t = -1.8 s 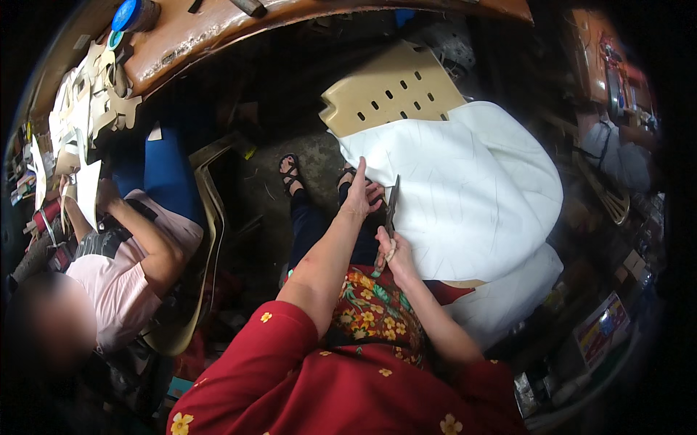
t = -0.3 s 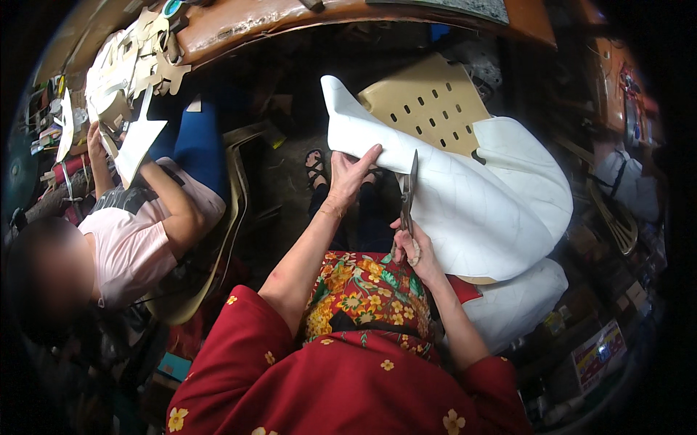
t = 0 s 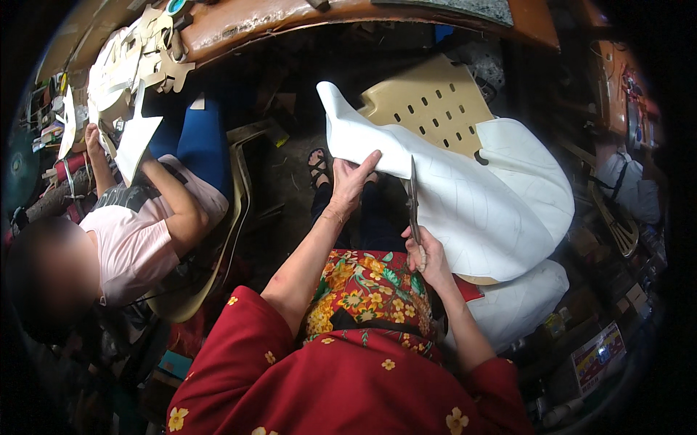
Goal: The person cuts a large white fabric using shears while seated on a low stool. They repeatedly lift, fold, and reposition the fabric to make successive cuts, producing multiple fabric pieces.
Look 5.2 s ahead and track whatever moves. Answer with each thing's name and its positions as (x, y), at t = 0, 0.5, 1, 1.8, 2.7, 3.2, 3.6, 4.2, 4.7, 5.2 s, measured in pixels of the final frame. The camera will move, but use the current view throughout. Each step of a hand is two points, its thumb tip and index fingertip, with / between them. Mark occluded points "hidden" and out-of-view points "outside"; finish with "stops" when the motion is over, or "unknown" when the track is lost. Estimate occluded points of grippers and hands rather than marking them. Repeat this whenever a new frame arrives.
large metal shears: (415, 210) (416, 213) (412, 211) (397, 206) (398, 193) (394, 184) (389, 167) (386, 132) (533, 146) (549, 260)
large white fabric sheet: (474, 201) (473, 205) (470, 205) (472, 199) (473, 196) (479, 193) (478, 189) (505, 193) (556, 260) (556, 260)
smaller white fabric piece: hidden hidden hidden hidden hidden hidden hidden hidden (485, 177) (576, 325)
left hand: (380, 155)/(372, 147) (376, 171)/(368, 161) (372, 182)/(362, 169) (368, 192)/(360, 180) (366, 193)/(356, 179) (367, 197)/(354, 180) (366, 200)/(354, 182) (366, 198)/(353, 178) (463, 222)/(455, 187) (446, 241)/(453, 217)
right hand: (405, 239)/(406, 238) (408, 238)/(415, 239) (404, 236)/(414, 238) (397, 218)/(392, 230) (387, 209)/(399, 218) (381, 196)/(396, 206) (378, 177)/(393, 187) (379, 157)/(393, 163) (503, 160)/(521, 143) (557, 384)/(567, 382)

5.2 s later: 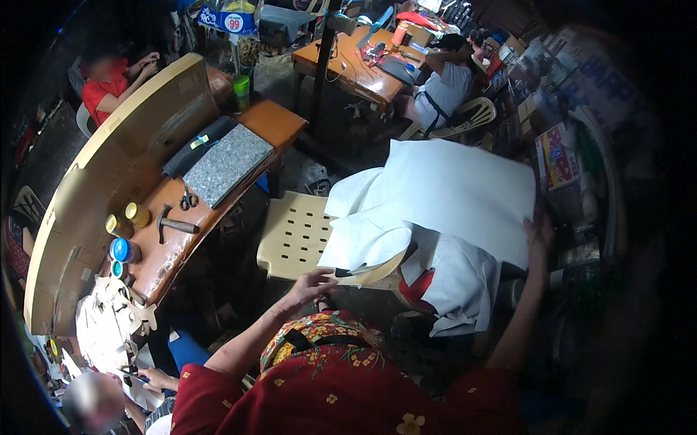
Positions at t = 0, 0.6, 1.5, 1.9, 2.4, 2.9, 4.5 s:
large metal shears: (399, 215) (478, 223) (424, 209) (392, 179) (375, 163) (423, 259) (291, 118)
large white fabric sheet: (363, 223) (363, 223) (368, 205) (356, 193) (333, 218) (323, 253) (210, 195)
smaller white fabric piece: (463, 198) (462, 254) (425, 191) stops
left hand: (333, 285)/(331, 272) (335, 284)/(329, 281) (388, 262)/(374, 242) (381, 243)/(377, 225) (243, 242)/(243, 233) (250, 318)/(255, 313) (214, 241)/(209, 235)
right hand: (527, 220)/(536, 205) (470, 244)/(478, 235) (412, 216)/(421, 205) (376, 189)/(381, 176) (369, 185)/(371, 174) (412, 260)/(415, 262) (292, 137)/(296, 131)

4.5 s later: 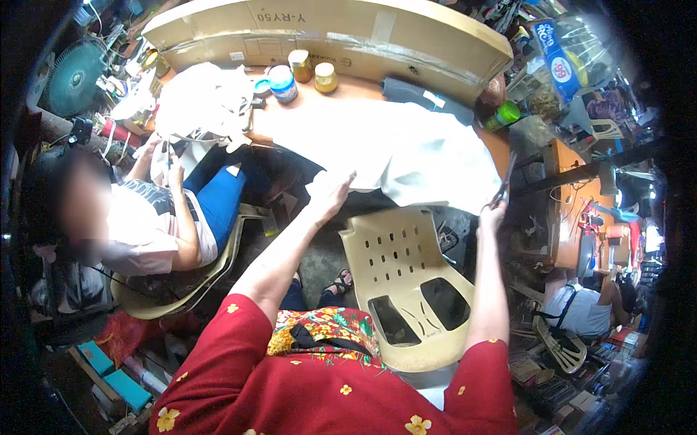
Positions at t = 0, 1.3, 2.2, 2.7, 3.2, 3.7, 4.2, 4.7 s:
large metal shears: (504, 186) (492, 181) (440, 205) (418, 209) (431, 199) (448, 173) (461, 169) (497, 166)
large white fabric sheet: (392, 150) (397, 147) (407, 139) (405, 137) (408, 136) (403, 134) (402, 132) (424, 124)
left hand: (347, 177)/(351, 168) (367, 85)/(368, 80) (354, 156)/(342, 165) (334, 142)/(365, 156) (345, 137)/(360, 139) (330, 122)/(326, 123) (335, 112)/(344, 113) (363, 92)/(362, 105)
right hand: (487, 197)/(494, 198) (485, 189)/(495, 183) (425, 207)/(433, 206) (402, 201)/(408, 209) (417, 194)/(419, 201) (422, 174)/(433, 179) (437, 170)/(449, 173) (465, 165)/(482, 160)

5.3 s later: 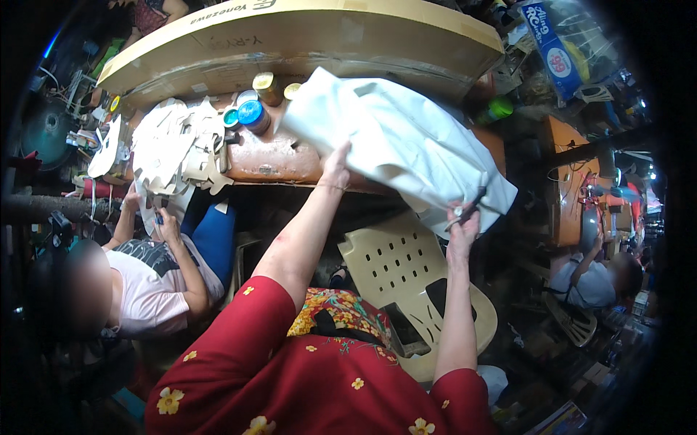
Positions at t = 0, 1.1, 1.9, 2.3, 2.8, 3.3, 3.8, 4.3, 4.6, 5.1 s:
large metal shears: (473, 204) (500, 117) (428, 142) (445, 193) (451, 196) (457, 199) (481, 191) (496, 182) (504, 148) (500, 153)
large white fabric sheet: (397, 141) (392, 141) (380, 159) (382, 159) (387, 158) (397, 159) (400, 150) (401, 139) (408, 143) (408, 150)
left hand: (350, 138)/(350, 136) (315, 178)/(316, 173) (294, 208)/(298, 211) (307, 196)/(304, 196) (294, 178)/(262, 164) (373, 103)/(379, 91) (385, 74)/(392, 69) (380, 63)/(386, 57) (381, 106)/(401, 74) (357, 142)/(357, 115)
right hand: (448, 213)/(460, 205) (502, 124)/(503, 112) (428, 160)/(435, 146) (426, 198)/(438, 197) (429, 194)/(442, 201) (429, 195)/(440, 207) (458, 188)/(470, 194) (485, 177)/(493, 185) (492, 153)/(504, 152) (489, 162)/(501, 157)

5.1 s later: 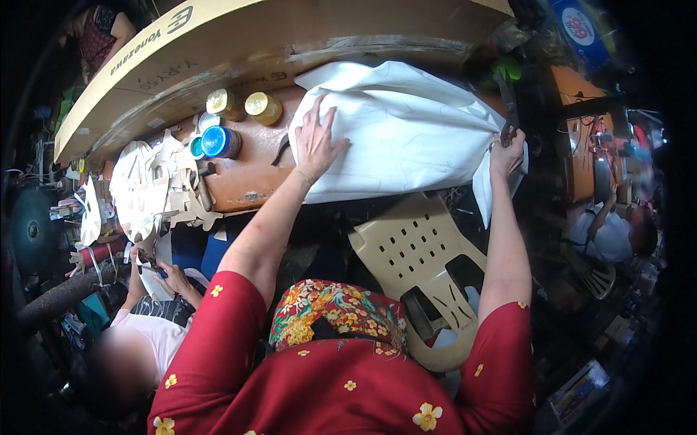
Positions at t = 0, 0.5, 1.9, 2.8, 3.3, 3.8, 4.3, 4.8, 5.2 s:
large metal shears: (509, 123) (517, 127) (422, 159) (441, 151) (441, 151) (441, 151) (441, 151) (441, 151) hidden
green-lidded tumbler: (507, 72) (507, 72) (507, 72) (507, 72) (501, 75) (527, 120) (435, 328) (385, 394) (371, 402)
left hand: (343, 139)/(336, 109) (333, 138)/(322, 131) (357, 136)/(348, 99) (373, 209)/(376, 157) (361, 196)/(370, 161) (359, 210)/(362, 151) (368, 149)/(369, 125) (390, 164)/(390, 132) (440, 356)/(466, 356)
right hand: (497, 135)/(511, 128) (495, 135)/(511, 134) (432, 184)/(438, 163) (498, 109)/(508, 98) (487, 78)/(516, 61) (517, 125)/(546, 113) (420, 323)/(462, 332) (379, 387)/(399, 404) (366, 395)/(382, 414)

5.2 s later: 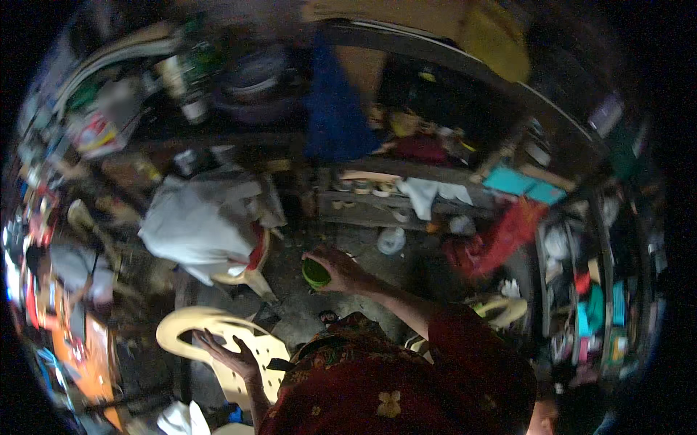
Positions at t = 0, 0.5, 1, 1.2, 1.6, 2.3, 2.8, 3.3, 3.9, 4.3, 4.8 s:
green-lidded tumbler: (316, 273) (402, 246) (499, 225) (537, 214) (589, 163) (588, 111) (583, 108) (587, 105) (587, 105) hidden hidden
left hand: (231, 334)/(205, 329) (271, 277)/(276, 264) (337, 238)/(345, 229) (358, 234)/(367, 226) (378, 216)/(384, 210) (380, 216)/(382, 208) (372, 227)/(376, 218) (372, 233)/(374, 222) (398, 221)/(409, 222) (405, 290)/(408, 302) (345, 399)/(342, 407)
right hand: (319, 289)/(305, 256) (394, 256)/(410, 226) (487, 234)/(515, 213) (528, 221)/(555, 204) (593, 164)/(606, 154) (597, 98)/(597, 93) (594, 108)/(594, 99) (578, 115)/(588, 112) (485, 198)/(486, 194) (428, 331)/(422, 332) (258, 329)/(255, 335)

